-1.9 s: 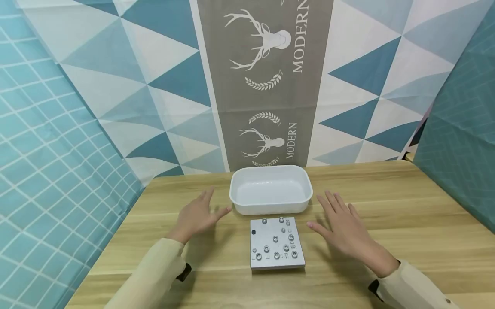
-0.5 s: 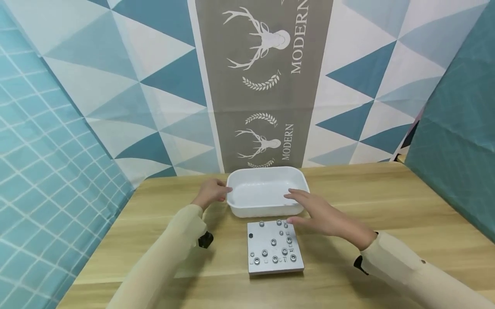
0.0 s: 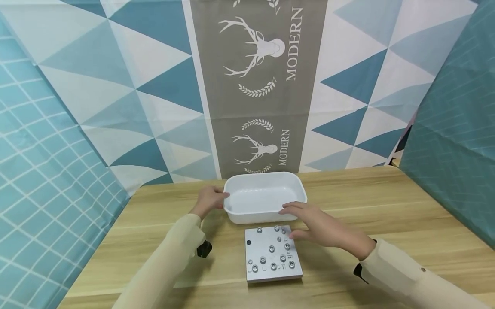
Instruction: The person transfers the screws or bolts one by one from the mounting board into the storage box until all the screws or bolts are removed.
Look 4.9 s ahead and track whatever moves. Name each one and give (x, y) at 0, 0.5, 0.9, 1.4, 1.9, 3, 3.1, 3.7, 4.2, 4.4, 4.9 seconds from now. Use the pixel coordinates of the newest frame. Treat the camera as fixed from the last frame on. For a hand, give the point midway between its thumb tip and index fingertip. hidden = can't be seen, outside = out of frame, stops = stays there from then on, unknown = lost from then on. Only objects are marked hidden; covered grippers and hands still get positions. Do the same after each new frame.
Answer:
right hand: (281, 227) (284, 234) (281, 236) (279, 237) (278, 237) (277, 236) (278, 236) stops

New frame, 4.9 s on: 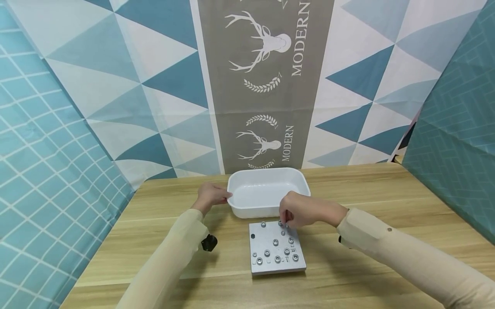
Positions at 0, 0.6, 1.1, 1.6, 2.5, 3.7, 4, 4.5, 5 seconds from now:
small silver screw: (287, 225) (287, 225) (287, 225) (287, 225) (290, 214) (285, 198) (281, 194) (274, 188) (270, 188)
right hand: (282, 226) (284, 224) (283, 225) (284, 225) (286, 213) (281, 195) (277, 191) (270, 185) (266, 185)

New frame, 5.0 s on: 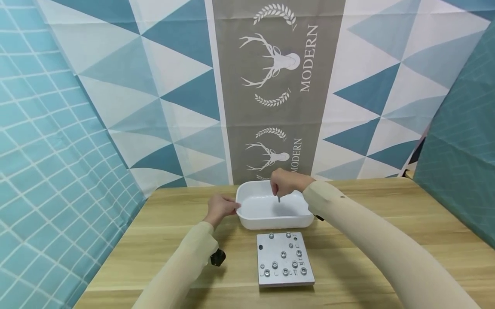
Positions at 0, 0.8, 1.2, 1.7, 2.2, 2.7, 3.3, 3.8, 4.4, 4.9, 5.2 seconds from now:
right hand: (275, 196) (273, 195) (273, 197) (275, 195) (286, 197) (289, 207) (291, 218) (289, 227) (288, 245) (286, 252) (286, 253)

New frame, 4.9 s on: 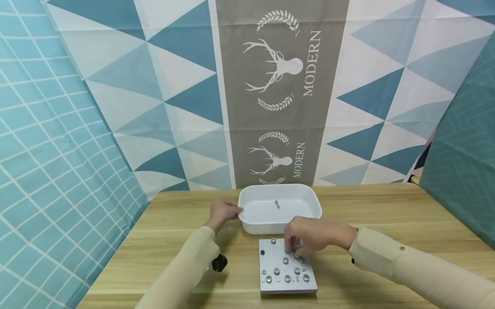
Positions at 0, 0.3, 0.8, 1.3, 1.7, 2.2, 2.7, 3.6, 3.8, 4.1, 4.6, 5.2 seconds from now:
small silver screw: (293, 251) (293, 252) (293, 252) (293, 251) (293, 250) (293, 249) (293, 246) (293, 236) (293, 234) (293, 228) (293, 222) (291, 214)
right hand: (289, 258) (288, 258) (289, 257) (289, 257) (289, 254) (288, 251) (288, 247) (290, 235) (290, 233) (290, 227) (290, 222) (287, 214)

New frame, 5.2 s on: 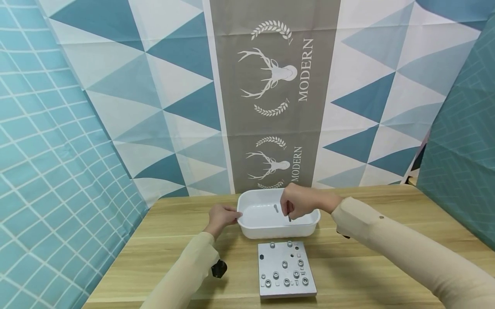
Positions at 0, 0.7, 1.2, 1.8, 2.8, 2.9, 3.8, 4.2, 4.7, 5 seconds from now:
small silver screw: (289, 218) (284, 212) (280, 211) (279, 210) (280, 203) (280, 206) stops
right hand: (285, 218) (279, 211) (275, 209) (274, 207) (276, 200) (276, 199) (280, 205) (281, 213) (284, 226) (287, 237)

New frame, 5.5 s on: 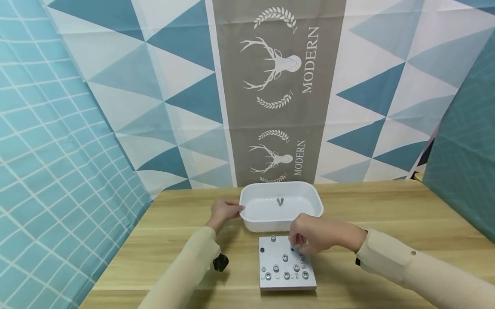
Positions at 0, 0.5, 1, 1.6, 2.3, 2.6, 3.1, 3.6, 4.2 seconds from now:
right hand: (294, 251) (296, 257) stops

